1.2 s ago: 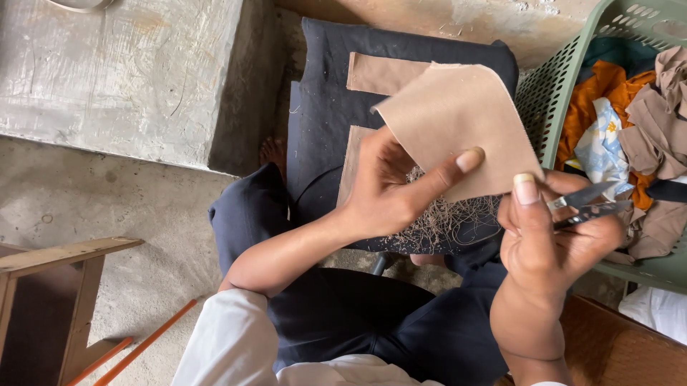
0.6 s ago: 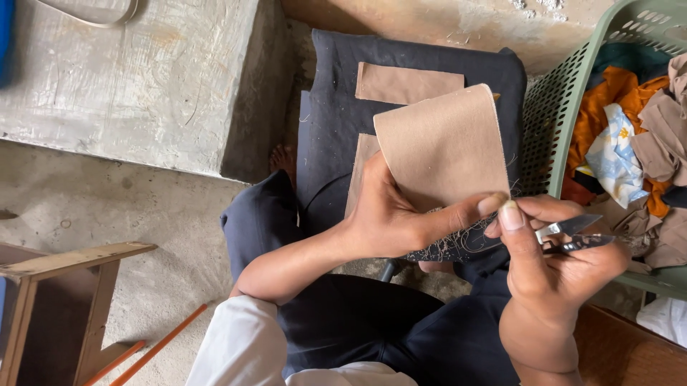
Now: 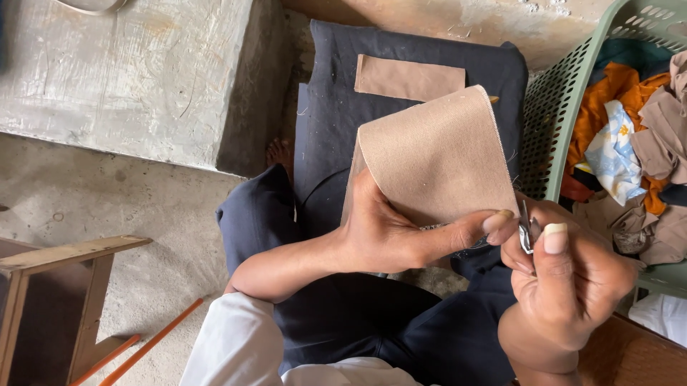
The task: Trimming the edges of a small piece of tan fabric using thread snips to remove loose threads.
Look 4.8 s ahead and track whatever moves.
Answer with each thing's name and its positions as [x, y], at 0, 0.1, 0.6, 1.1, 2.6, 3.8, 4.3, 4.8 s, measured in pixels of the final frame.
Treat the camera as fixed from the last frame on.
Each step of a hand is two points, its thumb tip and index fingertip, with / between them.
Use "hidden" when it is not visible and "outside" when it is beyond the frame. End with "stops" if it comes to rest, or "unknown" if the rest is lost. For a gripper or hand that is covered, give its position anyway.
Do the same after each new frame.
square tan fabric piece: [440, 159] [442, 159] [444, 159] [449, 162] [431, 129] [487, 143] [482, 138] [498, 179]
black metal thread snips: [526, 231] [530, 236] [574, 242] [570, 245] [564, 243] [592, 218] [666, 212] [646, 202]
left hand: [494, 222]/[457, 183] [496, 222]/[473, 198] [498, 224]/[480, 189] [498, 227]/[483, 156] [471, 159]/[448, 167] [503, 197]/[487, 182] [484, 165]/[443, 190] [467, 163]/[443, 195]
right hand: [549, 230]/[526, 257] [557, 237]/[516, 253] [542, 226]/[532, 225] [538, 227]/[526, 235] [526, 216]/[531, 224] [531, 194]/[536, 196] [602, 176]/[599, 179] outside

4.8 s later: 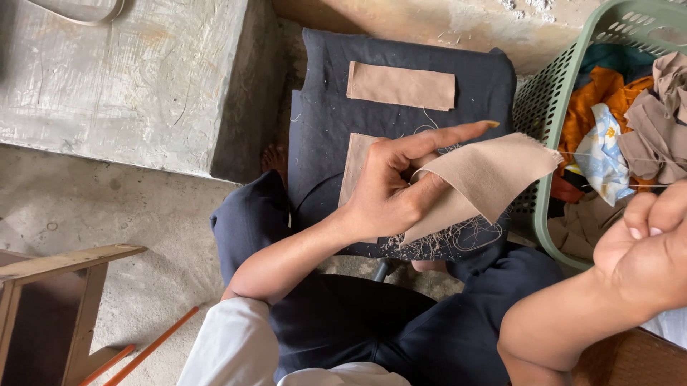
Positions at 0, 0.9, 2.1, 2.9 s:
square tan fabric piece: [485, 177] [490, 168] [451, 144] [453, 133]
black metal thread snips: [628, 197] [597, 181] [524, 188] [561, 197]
left hand: [455, 162]/[433, 194] [484, 200]/[430, 218] [423, 109]/[386, 159] [467, 163]/[441, 168]
right hand: outside/[676, 229] [535, 165]/[540, 180] [465, 194]/[502, 214] [494, 188]/[506, 187]

